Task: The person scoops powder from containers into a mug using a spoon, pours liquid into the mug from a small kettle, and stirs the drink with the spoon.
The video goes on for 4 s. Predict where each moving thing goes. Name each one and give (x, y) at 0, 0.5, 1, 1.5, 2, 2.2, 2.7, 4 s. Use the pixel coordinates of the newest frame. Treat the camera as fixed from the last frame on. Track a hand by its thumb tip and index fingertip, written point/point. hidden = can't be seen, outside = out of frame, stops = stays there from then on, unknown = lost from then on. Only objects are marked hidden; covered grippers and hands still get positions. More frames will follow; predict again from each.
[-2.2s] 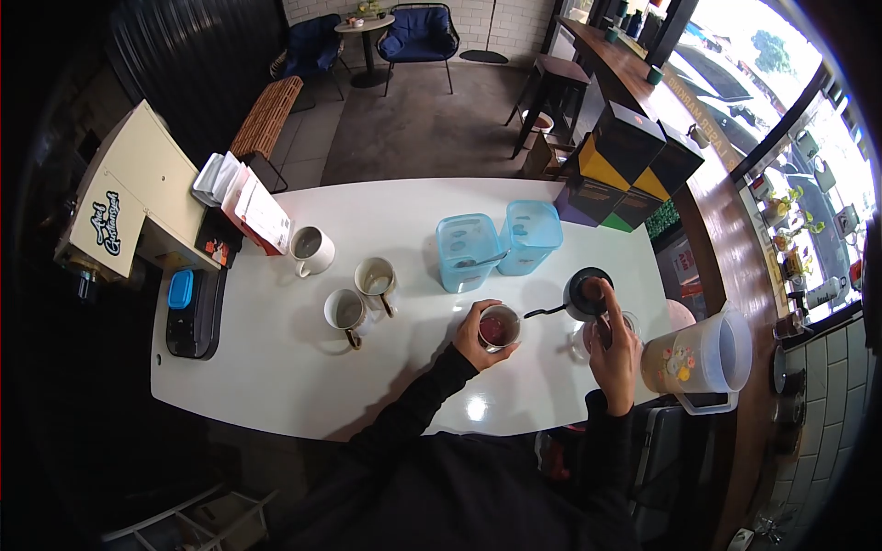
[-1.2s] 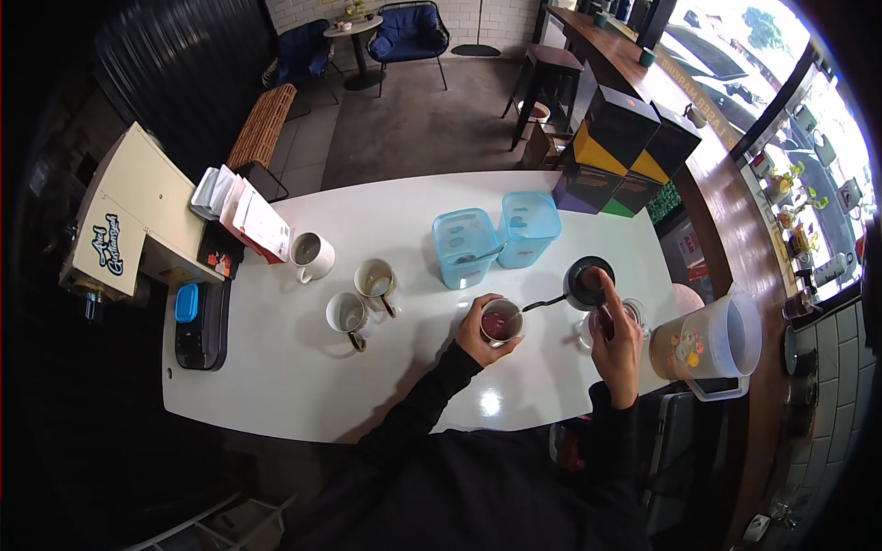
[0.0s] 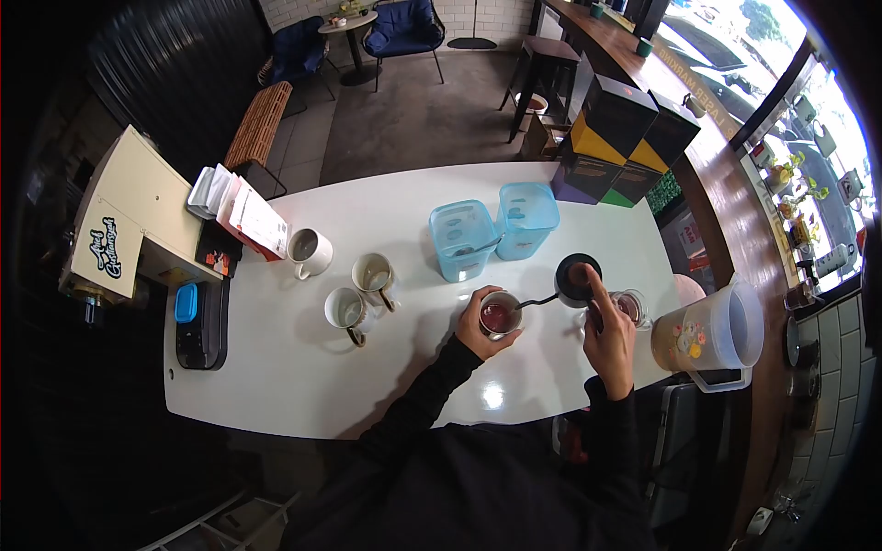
small black gooseneck kettle: (577, 280) (579, 281) (580, 279) (584, 279) (587, 279) (582, 286) (581, 289) (563, 302)
right hand: (593, 312)/(593, 263) (595, 314)/(593, 265) (595, 312)/(598, 263) (597, 314)/(601, 265) (600, 315)/(607, 264) (598, 317)/(609, 267) (597, 319)/(610, 270) (570, 326)/(590, 288)

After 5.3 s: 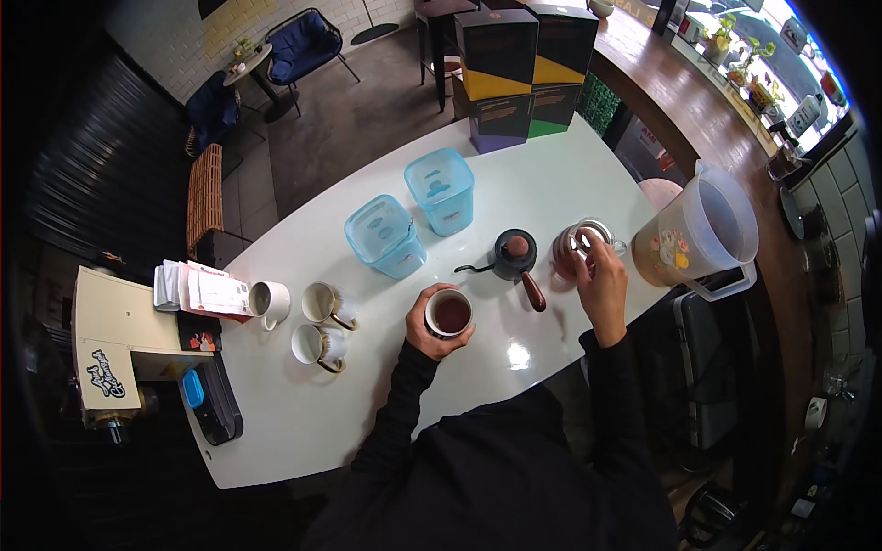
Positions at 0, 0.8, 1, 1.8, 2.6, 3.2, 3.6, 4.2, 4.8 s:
metal spoon: (584, 245) (616, 239) (623, 248) (556, 275) (468, 305) (470, 303) (468, 298) stops
right hand: (577, 250)/(582, 229) (633, 236)/(632, 235) (637, 239)/(635, 242) (610, 256)/(601, 259) (473, 304)/(471, 295) (480, 304)/(474, 300) (489, 296)/(473, 289) (487, 307)/(468, 300) (483, 306)/(465, 298)

